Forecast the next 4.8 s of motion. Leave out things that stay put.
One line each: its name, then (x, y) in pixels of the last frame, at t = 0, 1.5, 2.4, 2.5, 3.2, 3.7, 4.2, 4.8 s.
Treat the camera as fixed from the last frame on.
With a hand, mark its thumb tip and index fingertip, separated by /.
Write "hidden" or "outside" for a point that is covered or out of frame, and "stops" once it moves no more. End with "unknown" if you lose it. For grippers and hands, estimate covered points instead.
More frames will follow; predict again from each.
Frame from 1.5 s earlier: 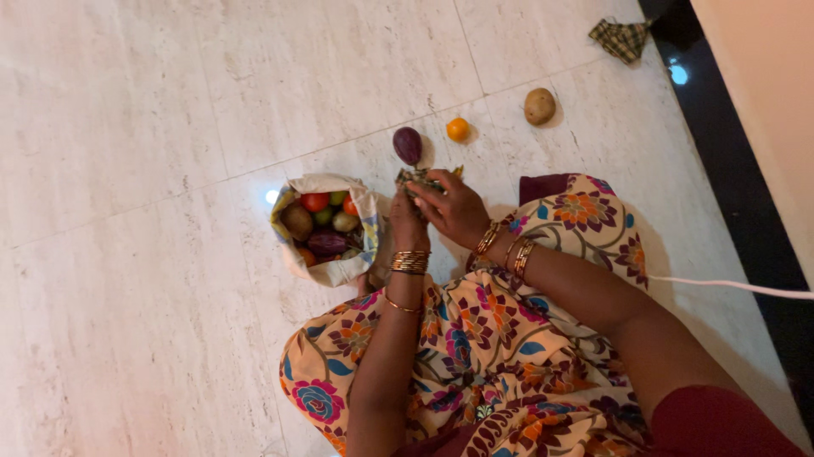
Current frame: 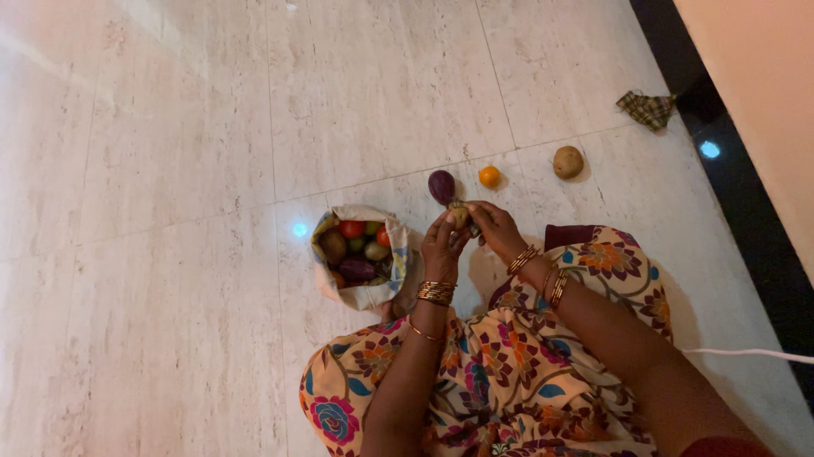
green checked cloth: (466, 213) (456, 203) (447, 212) (446, 214) (454, 205) (470, 210) (449, 208) (449, 214)
left hand: (447, 219)/(450, 211) (451, 218)/(449, 208) (438, 220)/(433, 207) (440, 223)/(434, 209) (455, 223)/(451, 218) (465, 222)/(448, 210) (463, 225)/(452, 214) (456, 226)/(437, 214)
right hand: (472, 209)/(463, 207) (465, 223)/(459, 203) (454, 227)/(449, 213) (452, 231)/(447, 216) (461, 221)/(455, 208) (472, 203)/(463, 203) (460, 221)/(455, 210) (457, 230)/(454, 216)

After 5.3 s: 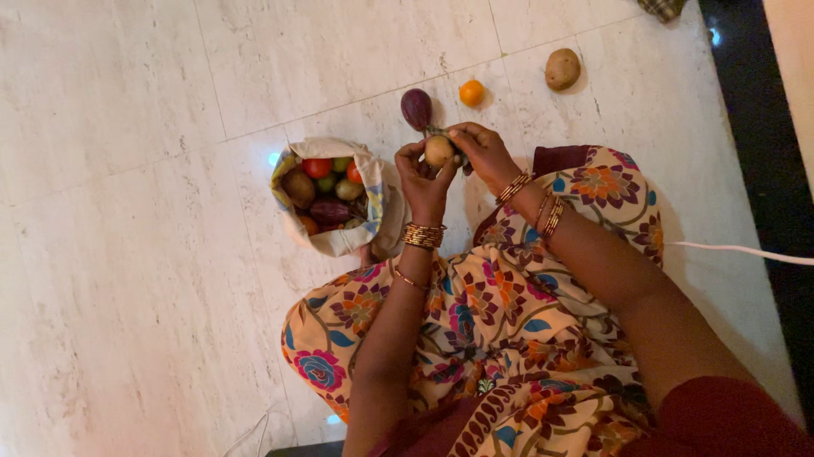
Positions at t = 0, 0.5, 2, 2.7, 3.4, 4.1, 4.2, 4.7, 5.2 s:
small potato: (439, 151) (429, 147) (445, 142) (443, 140) (424, 133) (449, 140) (446, 140) (434, 137) (451, 138)
green checked cloth: (454, 147) (429, 139) (450, 130) (447, 128) (428, 148) (460, 139) (449, 124) (430, 132) (447, 123)
left hand: (455, 158)/(423, 145) (445, 148)/(422, 133) (446, 142)/(439, 138) (442, 140)/(442, 140) (416, 137)/(426, 137) (442, 143)/(446, 139) (442, 143)/(444, 139) (428, 138)/(438, 141) (448, 142)/(447, 141)
right hand: (454, 134)/(446, 137) (435, 154)/(433, 141) (457, 130)/(451, 122) (454, 130)/(448, 122) (432, 169)/(425, 152) (464, 125)/(450, 126) (461, 127)/(452, 120) (439, 154)/(432, 134) (458, 130)/(450, 119)

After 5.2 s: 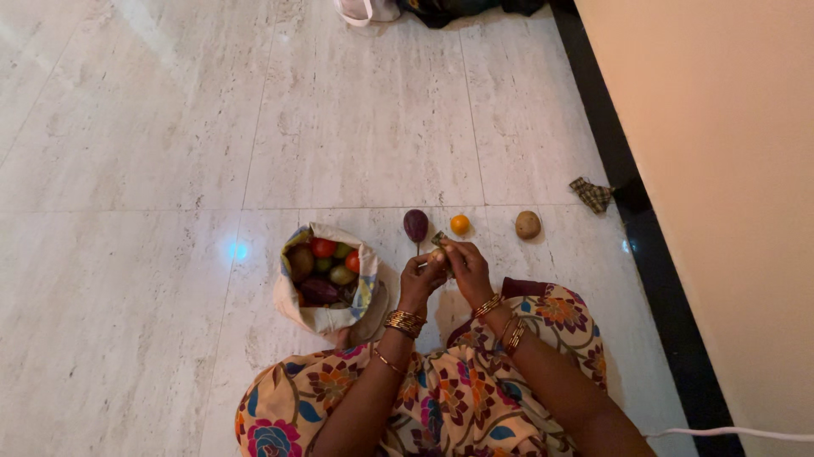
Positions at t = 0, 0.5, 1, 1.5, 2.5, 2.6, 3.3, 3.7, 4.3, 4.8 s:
small potato: (439, 255) (417, 247) (417, 239) (415, 241) (425, 246) (430, 248) (426, 251) (422, 252) (429, 256) (429, 258)
green checked cloth: (441, 241) (427, 241) (429, 232) (424, 237) (434, 234) (435, 232) (435, 241) (426, 240) (442, 251) (423, 253)
left hand: (438, 257)/(434, 257) (413, 247)/(421, 254) (407, 240)/(421, 242) (406, 240)/(422, 244) (417, 249)/(426, 245) (422, 252)/(428, 242) (435, 260)/(423, 240) (434, 260)/(418, 240) (443, 265)/(425, 249) (433, 262)/(420, 248)
right hand: (450, 248)/(443, 240) (431, 265)/(427, 242) (432, 252)/(429, 232) (430, 252)/(428, 231) (441, 243)/(435, 228) (442, 241)/(437, 226) (442, 248)/(434, 238) (434, 256)/(430, 242) (447, 247)/(437, 241) (425, 267)/(422, 253)

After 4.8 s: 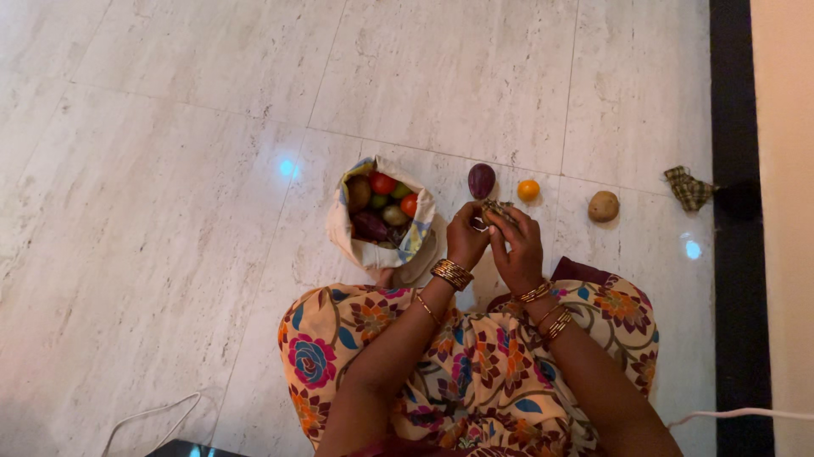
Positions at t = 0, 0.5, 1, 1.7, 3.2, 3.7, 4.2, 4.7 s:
small potato: (495, 219) (494, 221) (492, 220) (490, 219) (496, 218) (487, 209) (481, 209) (470, 209)
green checked cloth: (493, 212) (509, 229) (492, 212) (502, 209) (507, 231) (507, 210) (493, 203) (483, 215)
left hand: (497, 225)/(486, 207) (502, 231)/(487, 210) (498, 224)/(481, 211) (500, 229)/(481, 213) (505, 228)/(486, 210) (493, 214)/(485, 201) (482, 213)/(487, 211) (464, 205)/(471, 204)
right hand: (493, 227)/(493, 212) (518, 216)/(506, 210) (494, 223)/(491, 210) (502, 226)/(504, 207) (517, 214)/(502, 212) (504, 222)/(511, 201) (498, 218)/(496, 200) (487, 229)/(487, 209)

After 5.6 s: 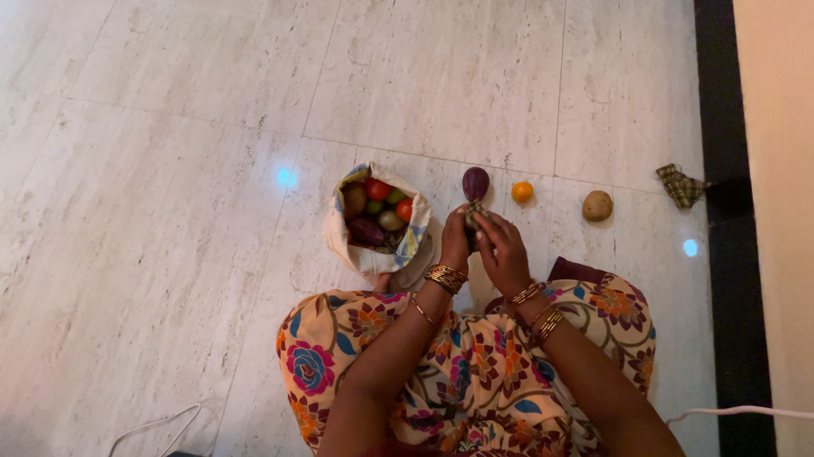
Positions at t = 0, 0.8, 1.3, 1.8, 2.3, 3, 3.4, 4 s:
small potato: hidden (476, 219) (480, 218) (483, 217) (481, 222) (494, 226) stops
green checked cloth: (476, 217) (486, 222) (477, 213) (494, 223) (492, 222) (520, 219) (521, 225) (527, 242)
left hand: (458, 212)/(471, 205) (462, 213)/(480, 211) (467, 215)/(482, 222) (480, 213)/(486, 214) (476, 213)/(491, 236) (482, 213)/(496, 237) (483, 216)/(498, 236) (486, 217)/(504, 232)
right hand: (481, 234)/(479, 212) (491, 223)/(490, 209) (482, 232)/(480, 210) (501, 221)/(499, 207) (497, 224)/(496, 206) (529, 219)/(528, 202) (533, 222)/(525, 206) (533, 238)/(523, 223)

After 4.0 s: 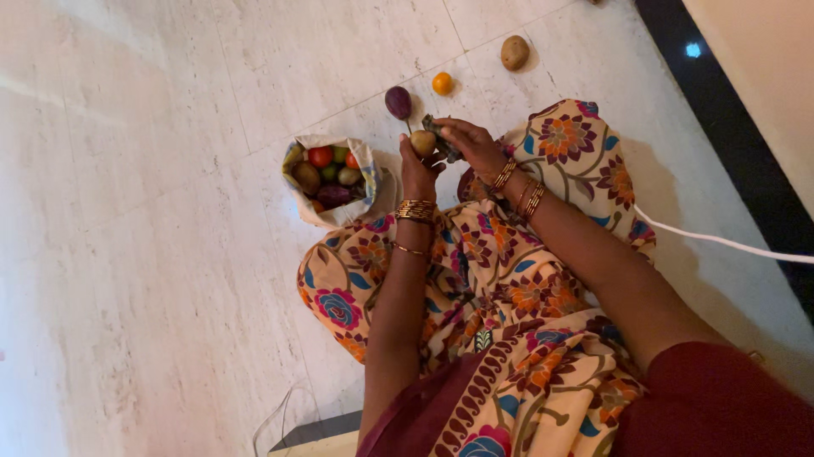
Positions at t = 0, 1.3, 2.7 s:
small potato: (422, 142) (430, 149) (504, 75)
green checked cloth: (443, 138) (483, 87) (533, 67)
left hand: (400, 136)/(430, 139) (426, 140)/(432, 146) (494, 93)/(477, 78)
right hand: (442, 132)/(431, 122) (491, 82)/(486, 76) (543, 65)/(541, 65)

